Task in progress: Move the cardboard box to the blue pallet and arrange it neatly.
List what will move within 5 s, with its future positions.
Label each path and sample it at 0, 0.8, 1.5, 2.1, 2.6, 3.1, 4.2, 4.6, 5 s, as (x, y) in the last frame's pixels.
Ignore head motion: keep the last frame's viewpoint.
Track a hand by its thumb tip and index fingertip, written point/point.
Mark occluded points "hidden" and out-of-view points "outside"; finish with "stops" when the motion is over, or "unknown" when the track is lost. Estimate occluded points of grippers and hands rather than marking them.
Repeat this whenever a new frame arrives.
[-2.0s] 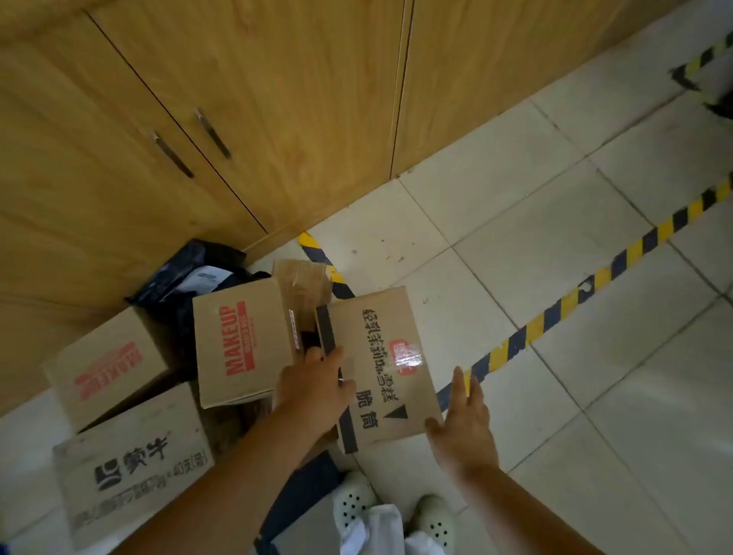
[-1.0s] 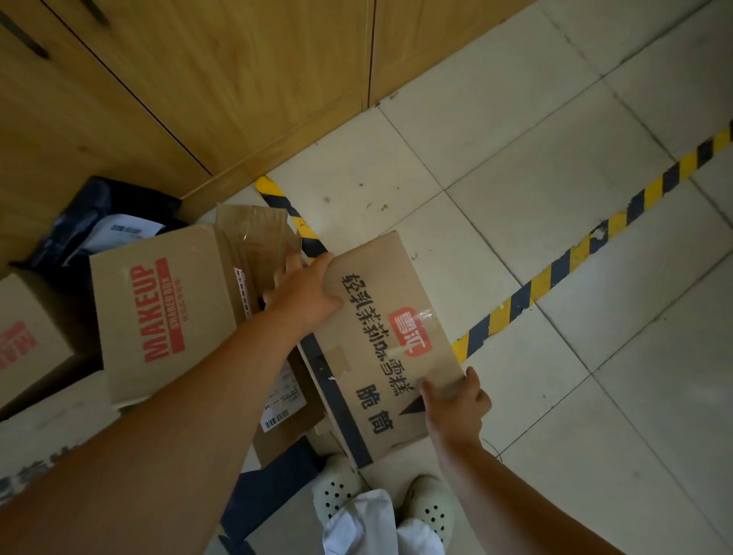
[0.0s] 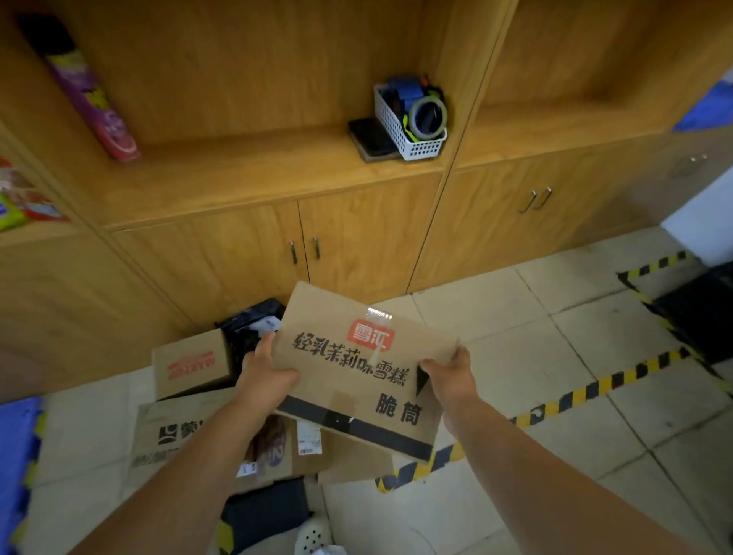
brown cardboard box with black stripe and red logo: (361, 370) (44, 550) hidden hidden hidden hidden hidden hidden hidden
left hand: (295, 373)/(272, 331) outside unknown
right hand: (426, 364)/(448, 348) (128, 488)/(186, 390) unknown

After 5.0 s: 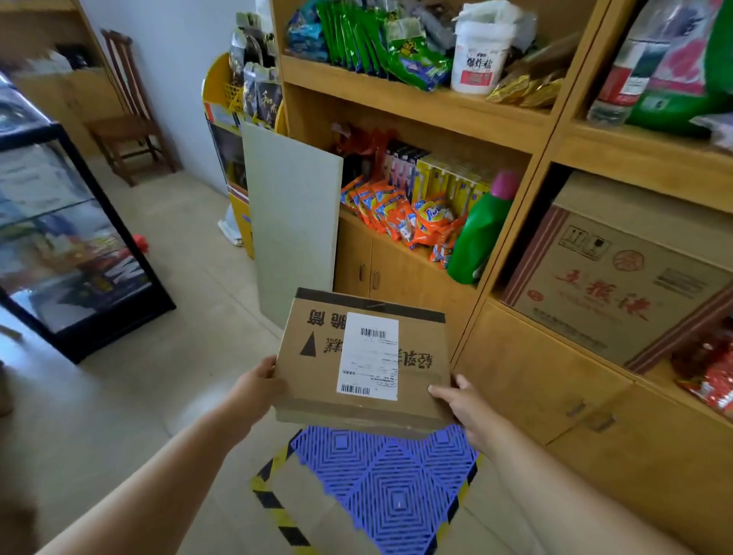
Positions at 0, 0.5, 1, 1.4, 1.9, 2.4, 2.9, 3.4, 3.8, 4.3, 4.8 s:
brown cardboard box with black stripe and red logo: (363, 362) (363, 307) (354, 318) (359, 368) (363, 397) (363, 408) (364, 412) (363, 419) (369, 423) (372, 423) (383, 395)
left hand: (285, 388)/(290, 364) (300, 298)/(308, 293) (297, 294)/(310, 294) (313, 344)/(321, 343) (322, 387)/(327, 382) (332, 413)/(330, 411) (356, 389)/(366, 372) (346, 406)/(345, 408) (347, 431)/(345, 425) (350, 399)/(349, 377) (356, 377)/(357, 364)
right hand: (428, 386)/(436, 379) (405, 323)/(424, 326) (370, 337)/(384, 340) (375, 391)/(396, 389) (382, 417)/(402, 413) (390, 427)/(404, 415) (364, 432)/(365, 435) (388, 415)/(395, 420) (385, 414)/(399, 410) (363, 443)/(386, 453) (384, 410)/(405, 407)

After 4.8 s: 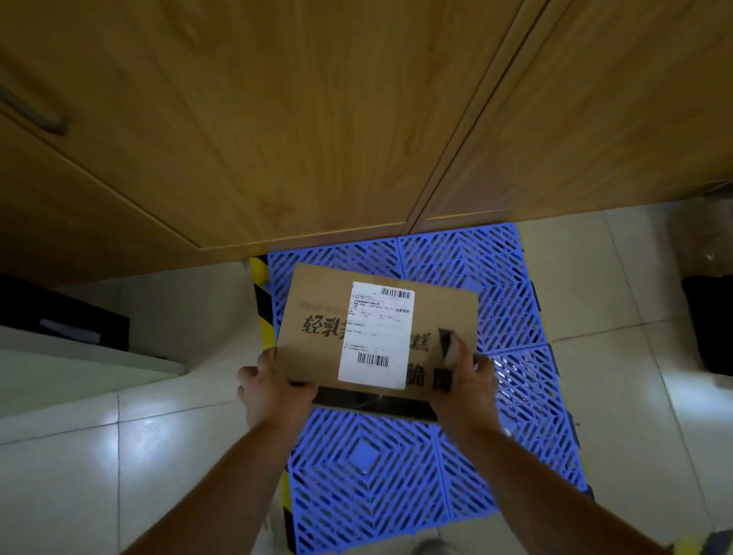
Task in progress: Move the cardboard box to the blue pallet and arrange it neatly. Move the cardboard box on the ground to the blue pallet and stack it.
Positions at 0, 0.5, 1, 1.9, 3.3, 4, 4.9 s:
brown cardboard box with black stripe and red logo: (378, 340) (368, 284) (373, 278) (352, 272) stops
left hand: (307, 384)/(274, 349) (291, 337)/(256, 310) (289, 335)/(254, 306) (279, 362)/(279, 309) unknown
right hand: (434, 386)/(455, 335) (401, 294)/(418, 250) (399, 297)/(412, 252) (465, 293)/(477, 245) unknown

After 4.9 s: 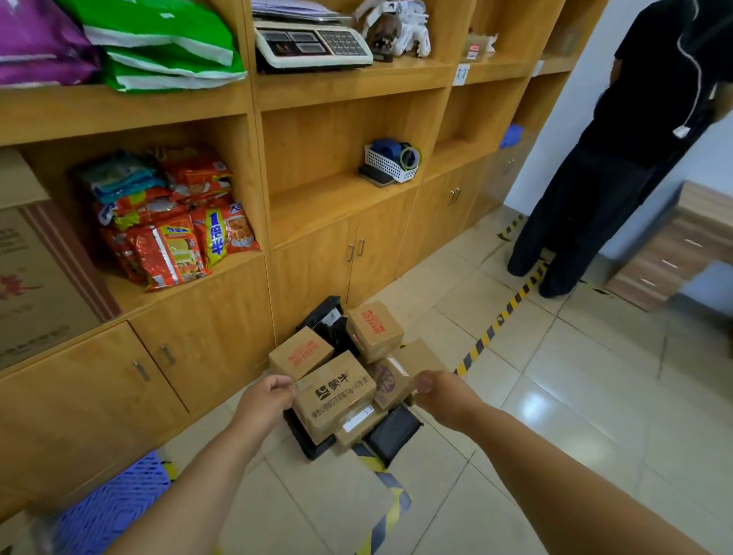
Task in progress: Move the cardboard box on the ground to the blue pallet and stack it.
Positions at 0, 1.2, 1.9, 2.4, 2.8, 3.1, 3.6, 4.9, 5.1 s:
brown Mengniu cardboard box with black lettering: (333, 395) (333, 395) (333, 402) (337, 402) (331, 371) (316, 334) (281, 291) (295, 253) (303, 256)
left hand: (290, 393)/(294, 382) (343, 359)/(338, 357) (313, 395)/(302, 392) (310, 388)/(301, 384) (299, 345)/(280, 340) (289, 293)/(278, 295) (251, 274)/(220, 279) (273, 260)/(246, 244) (294, 262)/(267, 236)
right hand: (418, 395)/(412, 392) (393, 322)/(389, 327) (354, 367)/(352, 361) (348, 362)/(352, 357) (343, 305)/(353, 316) (350, 262)/(359, 286) (339, 242)/(344, 248) (382, 177)/(367, 226) (390, 184)/(378, 232)

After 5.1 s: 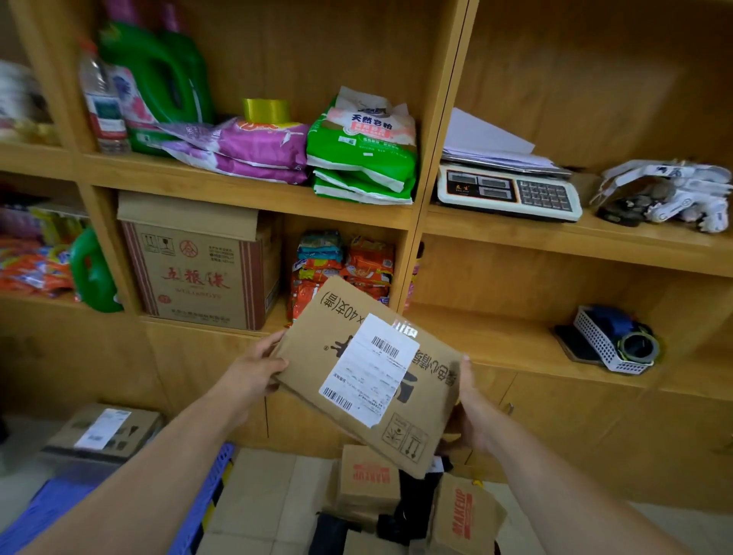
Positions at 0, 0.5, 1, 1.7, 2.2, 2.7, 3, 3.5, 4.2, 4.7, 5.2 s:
brown Mengniu cardboard box with black lettering: (368, 373) (372, 440) (253, 491) outside outside outside outside outside outside (25, 516) (40, 512)
left hand: (286, 366)/(289, 329) (255, 423)/(272, 411) (104, 496)/(105, 498) outside outside outside outside outside (11, 458)/(48, 438) (48, 485)/(78, 466) (8, 506)/(24, 466)
right hand: (468, 353)/(435, 400) (469, 414)/(442, 437) (364, 454)/(353, 473) outside outside outside/(13, 399) outside outside (3, 510)/(7, 519) (39, 534)/(44, 543) (44, 537)/(73, 535)

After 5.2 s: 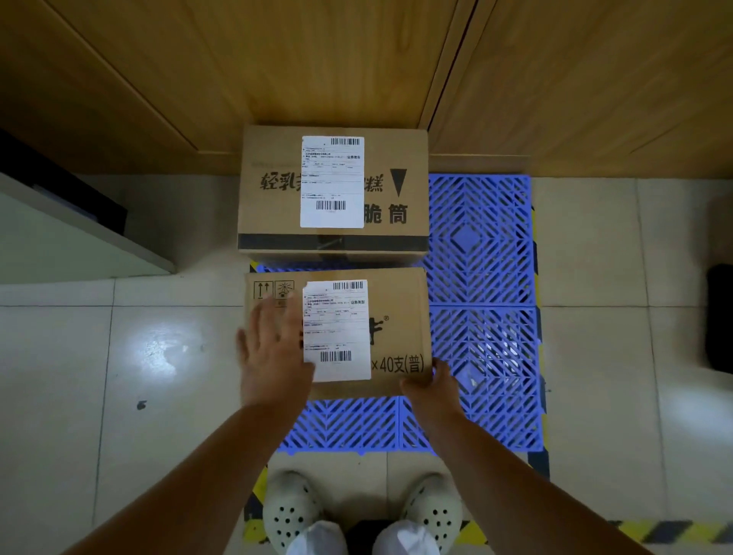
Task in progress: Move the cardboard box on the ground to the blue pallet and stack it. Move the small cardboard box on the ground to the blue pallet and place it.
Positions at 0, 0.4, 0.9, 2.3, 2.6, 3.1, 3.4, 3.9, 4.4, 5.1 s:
brown Mengniu cardboard box with black lettering: (338, 333) (335, 332) (326, 320) (324, 323) (323, 325) (365, 356) (365, 356) (365, 356) (365, 356) hidden
left hand: (306, 353)/(282, 285) (301, 374)/(235, 312) (288, 363)/(229, 298) (263, 269)/(246, 250) (264, 288)/(240, 237) (301, 311)/(315, 258) (413, 322)/(432, 228) unknown
right hand: (400, 380)/(424, 361) (408, 377)/(437, 314) (386, 365)/(426, 306) (388, 290)/(427, 234) (392, 301)/(428, 247) (474, 307)/(490, 252) outside unknown

